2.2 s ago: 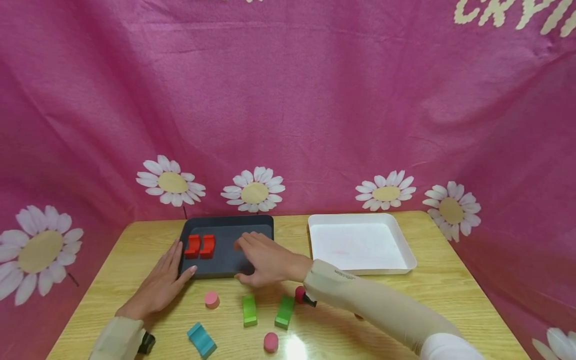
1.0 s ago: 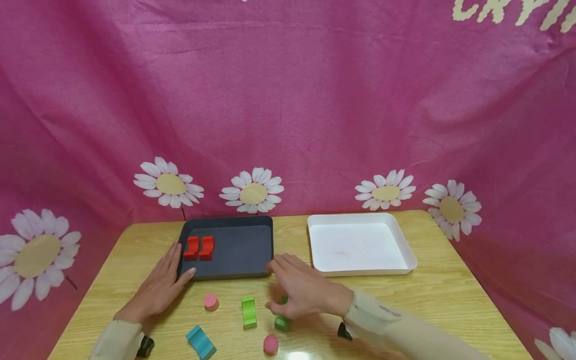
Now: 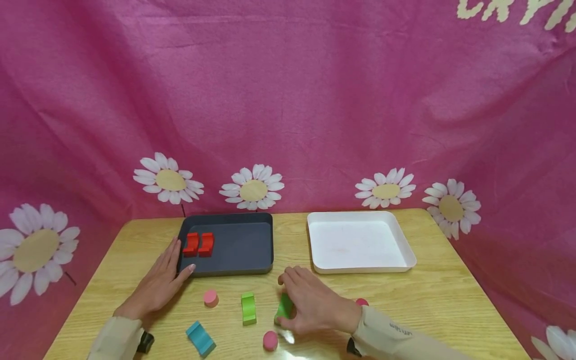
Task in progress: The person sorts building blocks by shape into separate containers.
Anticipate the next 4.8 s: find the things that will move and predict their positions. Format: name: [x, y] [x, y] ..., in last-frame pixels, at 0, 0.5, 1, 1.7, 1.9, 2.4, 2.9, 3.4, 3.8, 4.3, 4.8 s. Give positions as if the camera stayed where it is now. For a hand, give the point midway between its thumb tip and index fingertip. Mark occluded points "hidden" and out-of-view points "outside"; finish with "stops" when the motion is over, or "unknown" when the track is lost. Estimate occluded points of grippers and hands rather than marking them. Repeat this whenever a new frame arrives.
green arch block: [284, 309] [285, 309] [284, 310] [284, 309] [284, 310] [284, 309] [284, 308] [287, 305] [285, 298] [276, 284] [268, 270]
right hand: [283, 296] [286, 303] [286, 305] [288, 305] [288, 305] [288, 303] [287, 302] [291, 301] [289, 293] [280, 280] [272, 269]

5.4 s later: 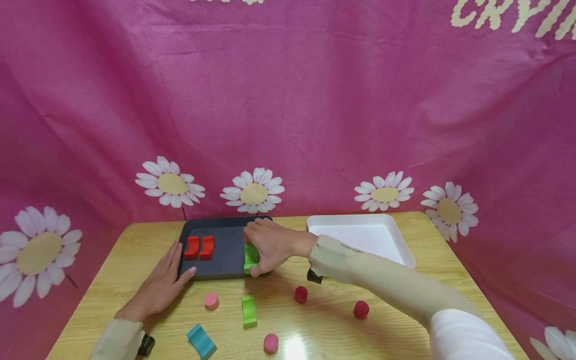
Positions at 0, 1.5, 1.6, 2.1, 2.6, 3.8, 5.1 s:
green arch block: [251, 259] [226, 245] stops
right hand: [256, 254] [232, 242] [231, 242] [229, 242] [229, 242] [233, 236] [244, 264]

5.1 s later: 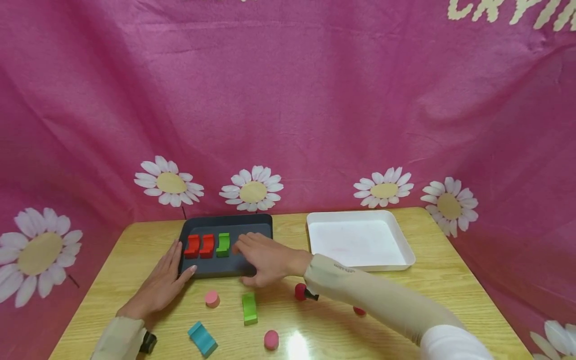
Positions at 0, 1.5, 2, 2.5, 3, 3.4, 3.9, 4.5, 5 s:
right hand: [244, 262] [251, 301] [253, 302] [253, 304] [254, 304] [254, 305] [255, 309] stops

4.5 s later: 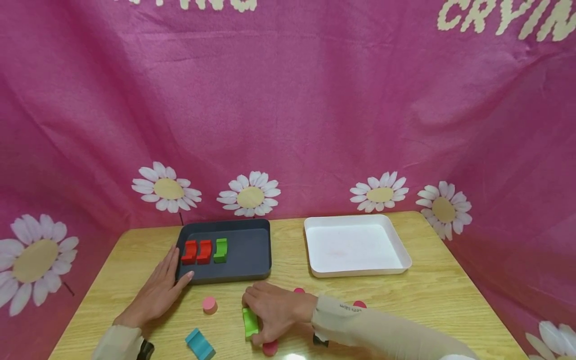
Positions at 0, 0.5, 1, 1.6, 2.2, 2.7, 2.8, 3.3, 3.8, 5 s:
lime green arch block: [250, 323] [251, 321] [253, 321] [252, 311] [248, 291] [245, 270] [244, 267] [240, 251] stops
right hand: [255, 318] [255, 316] [256, 315] [257, 306] [253, 290] [249, 268] [248, 264] [244, 249] [241, 245] [242, 244]

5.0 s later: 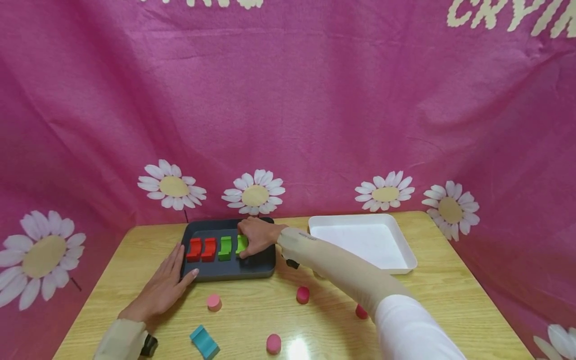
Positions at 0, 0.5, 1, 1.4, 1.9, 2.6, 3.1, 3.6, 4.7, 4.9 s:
right hand: [247, 243] [246, 243] [244, 241] [246, 236] [253, 240] [249, 263] [244, 281] [231, 303] [215, 330] [213, 333]

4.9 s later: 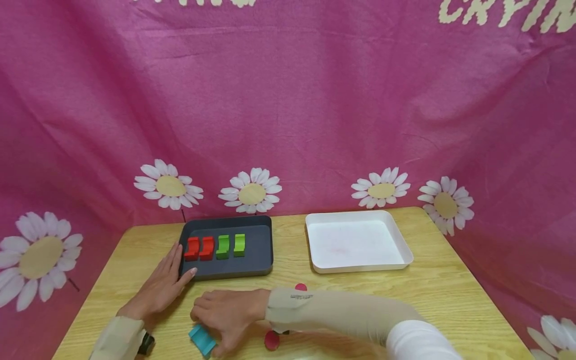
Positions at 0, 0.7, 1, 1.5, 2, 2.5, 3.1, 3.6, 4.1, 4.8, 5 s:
blue arch block: [203, 340] [203, 341] [203, 341] [203, 344] [204, 345] [211, 346] [218, 342] [227, 336] [237, 318] [249, 290] [251, 278]
right hand: [211, 331] [210, 333] [209, 334] [208, 339] [209, 340] [215, 342] [222, 338] [231, 330] [241, 312] [253, 285] [255, 275]

